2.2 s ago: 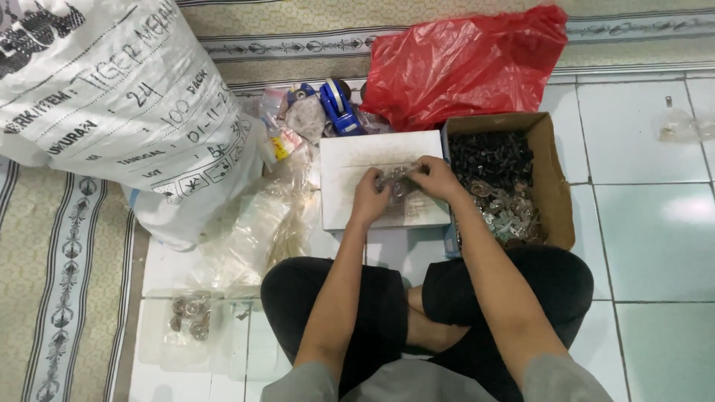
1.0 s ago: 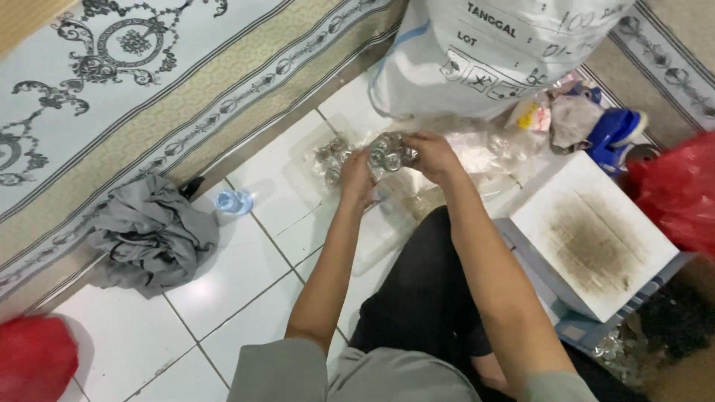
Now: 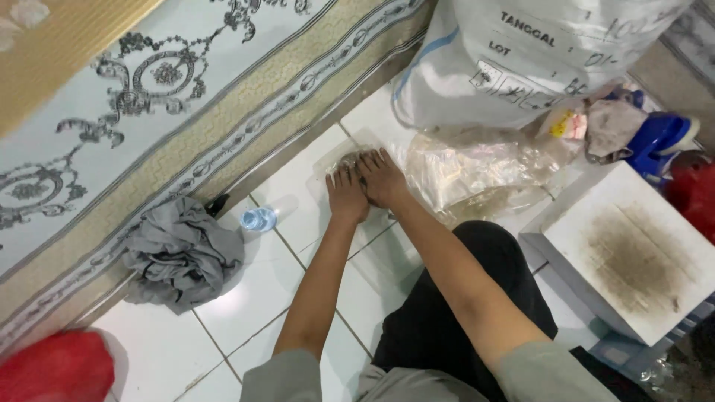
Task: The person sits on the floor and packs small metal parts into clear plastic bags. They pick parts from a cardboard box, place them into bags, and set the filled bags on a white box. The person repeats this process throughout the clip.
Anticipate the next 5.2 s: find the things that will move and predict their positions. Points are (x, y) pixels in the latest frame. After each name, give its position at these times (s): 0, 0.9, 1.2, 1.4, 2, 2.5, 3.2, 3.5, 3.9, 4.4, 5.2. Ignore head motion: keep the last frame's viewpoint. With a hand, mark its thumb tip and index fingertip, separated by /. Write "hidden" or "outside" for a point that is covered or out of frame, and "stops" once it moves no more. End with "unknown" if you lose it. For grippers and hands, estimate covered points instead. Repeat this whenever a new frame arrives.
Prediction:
clear plastic bag of metal parts: (355, 170) (370, 179) stops
bunch of round silver metal discs: hidden hidden hidden hidden hidden (698, 361) (695, 315) (646, 261) (660, 254) (666, 258) (666, 258)
left hand: (359, 191)/(351, 169) (597, 276)/(619, 244) (582, 287)/(603, 253) (640, 316)/(665, 299) (627, 354)/(624, 355) (693, 366)/(698, 359) (708, 323)/(698, 307) (655, 259)/(647, 248) (649, 250)/(657, 230) (689, 313)/(713, 307) (692, 339)/(694, 332)
right hand: (359, 182)/(359, 162) (632, 296)/(671, 290) (607, 295)/(646, 280) (659, 318)/(667, 304) (648, 366)/(644, 370) (690, 379)/(687, 364) (707, 317)/(695, 317) (658, 264)/(653, 265) (662, 262)/(672, 249) (713, 354)/outside (687, 353)/(688, 341)

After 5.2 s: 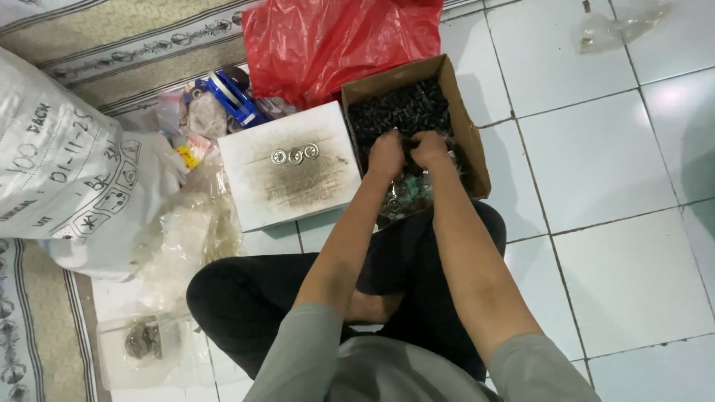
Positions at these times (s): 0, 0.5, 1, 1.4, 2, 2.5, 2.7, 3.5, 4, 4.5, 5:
bunch of round silver metal discs: hidden (404, 155) (410, 155) (386, 148) (312, 159) (305, 164) (297, 165) stops
bunch of round silver metal discs: hidden hidden hidden hidden hidden hidden hidden hidden (385, 162) (368, 161) (353, 165)
left hand: (397, 146)/(397, 138) (390, 163)/(391, 162) (398, 172)/(397, 172) (382, 153)/(384, 145) (303, 173)/(296, 156) (291, 169)/(282, 150) (366, 172)/(371, 168) (374, 160)/(379, 155) (395, 162)/(393, 156) (372, 158)/(371, 149) (361, 162)/(357, 153)
right hand: (416, 149)/(413, 138) (407, 184)/(408, 182) (418, 166)/(417, 161) (387, 147)/(400, 158) (314, 169)/(320, 160) (356, 148)/(357, 140) (400, 177)/(399, 168) (396, 188)/(398, 191) (392, 158)/(396, 161) (391, 146)/(395, 154) (392, 178)/(391, 176)

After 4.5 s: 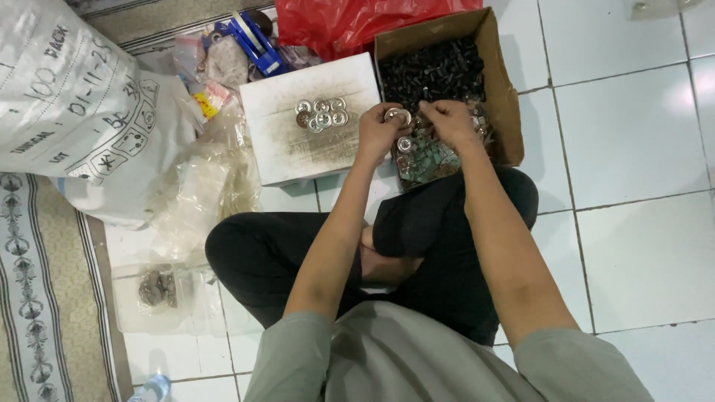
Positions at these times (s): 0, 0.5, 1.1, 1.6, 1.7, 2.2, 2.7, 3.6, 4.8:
bunch of round silver metal discs: (398, 117) (382, 121) (375, 112) (331, 119) (328, 119) (316, 130) stops
left hand: (402, 115)/(401, 107) (390, 119)/(386, 110) (370, 118)/(367, 106) (323, 127)/(319, 116) (324, 131)/(317, 115) (380, 125)/(385, 118) (400, 118)/(407, 113) (399, 112)/(406, 109) (402, 116)/(402, 109)
right hand: (422, 104)/(424, 115) (417, 141)/(415, 139) (381, 112)/(382, 107) (341, 121)/(338, 105) (341, 118)/(333, 102) (422, 137)/(418, 127) (412, 151)/(411, 155) (422, 130)/(422, 122) (404, 151)/(403, 148)

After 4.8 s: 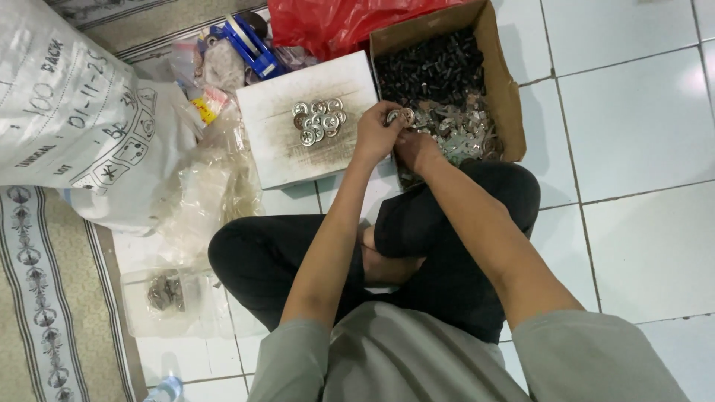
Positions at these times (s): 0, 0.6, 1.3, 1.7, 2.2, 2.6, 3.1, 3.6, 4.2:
bunch of silver and coppery metal discs: (400, 116) (417, 117) (339, 121) (329, 138) stops
bunch of round silver metal discs: hidden hidden hidden hidden hidden hidden (469, 125) (455, 107) (404, 99)
left hand: (399, 114)/(399, 108) (411, 117)/(412, 114) (330, 131)/(327, 119) (369, 111)/(372, 102) (452, 151)/(450, 153) (446, 145)/(450, 137) (438, 134)/(446, 119) (449, 108)/(449, 105) (408, 100)/(407, 96)
right hand: (404, 149)/(403, 145) (431, 112)/(436, 116) (340, 118)/(342, 111) (464, 111)/(471, 104) (491, 132)/(493, 141) (491, 142)/(495, 147) (468, 126)/(470, 120) (465, 109)/(465, 101) (451, 118)/(433, 109)

